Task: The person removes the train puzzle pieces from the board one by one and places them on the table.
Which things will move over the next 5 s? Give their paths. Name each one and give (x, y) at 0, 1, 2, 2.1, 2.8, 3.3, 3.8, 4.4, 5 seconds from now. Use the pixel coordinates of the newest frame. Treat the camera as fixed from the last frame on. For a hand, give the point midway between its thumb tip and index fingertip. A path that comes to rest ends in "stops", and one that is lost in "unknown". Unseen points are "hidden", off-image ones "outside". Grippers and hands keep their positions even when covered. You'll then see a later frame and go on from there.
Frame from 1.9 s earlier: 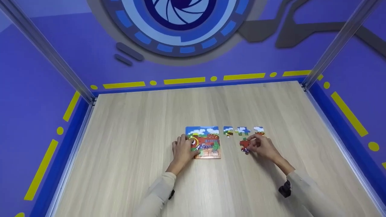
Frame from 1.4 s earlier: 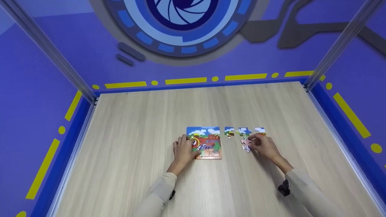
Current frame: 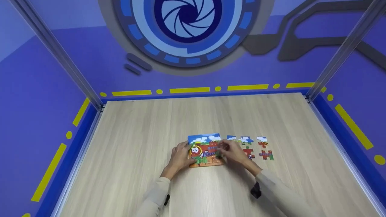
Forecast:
train face puzzle piece: (195, 150) (195, 150) (196, 149) (195, 149) (197, 151) (211, 152) (227, 152) (233, 154) (233, 153)
right hand: (219, 149) (201, 151) (203, 151) (203, 151) (206, 151) (218, 152) (233, 152) (239, 153) (238, 153)

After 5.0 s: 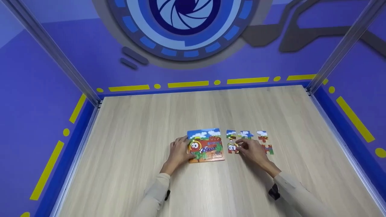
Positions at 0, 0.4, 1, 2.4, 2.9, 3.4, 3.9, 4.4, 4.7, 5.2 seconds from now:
corner puzzle piece with cactus and brown rock: (218, 154) (218, 154) (218, 154) (217, 155) (217, 154) (218, 153) (217, 154) (234, 149) (255, 152) (271, 160)
left hand: (196, 149) (196, 149) (196, 149) (205, 154) stops
right hand: (238, 148) (238, 147) (229, 148) (217, 152) (217, 153) (217, 151) (217, 152) (237, 147) (256, 150) (271, 158)

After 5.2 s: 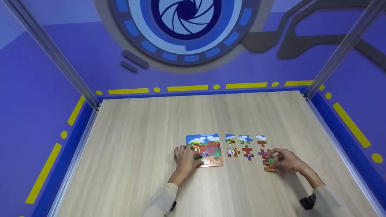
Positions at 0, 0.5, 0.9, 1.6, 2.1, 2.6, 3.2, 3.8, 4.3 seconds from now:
left hand: (205, 161) (205, 161) (205, 161) (204, 159) (199, 155) (200, 155) (200, 157) (198, 158) (197, 158)
right hand: (270, 163) (271, 167) (271, 166) (268, 162) (232, 159) (209, 159) stops

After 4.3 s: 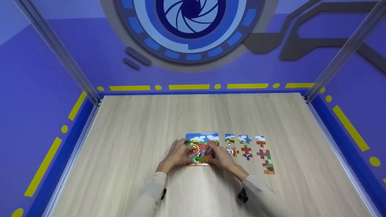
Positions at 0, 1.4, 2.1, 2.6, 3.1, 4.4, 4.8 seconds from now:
edge puzzle piece with green cactus and orange ground: (203, 158) (250, 152) (250, 167) (250, 167) hidden (250, 166) (250, 166)
right hand: (207, 157) (256, 153) (254, 167) (253, 166) (227, 160) (198, 158) (198, 156)

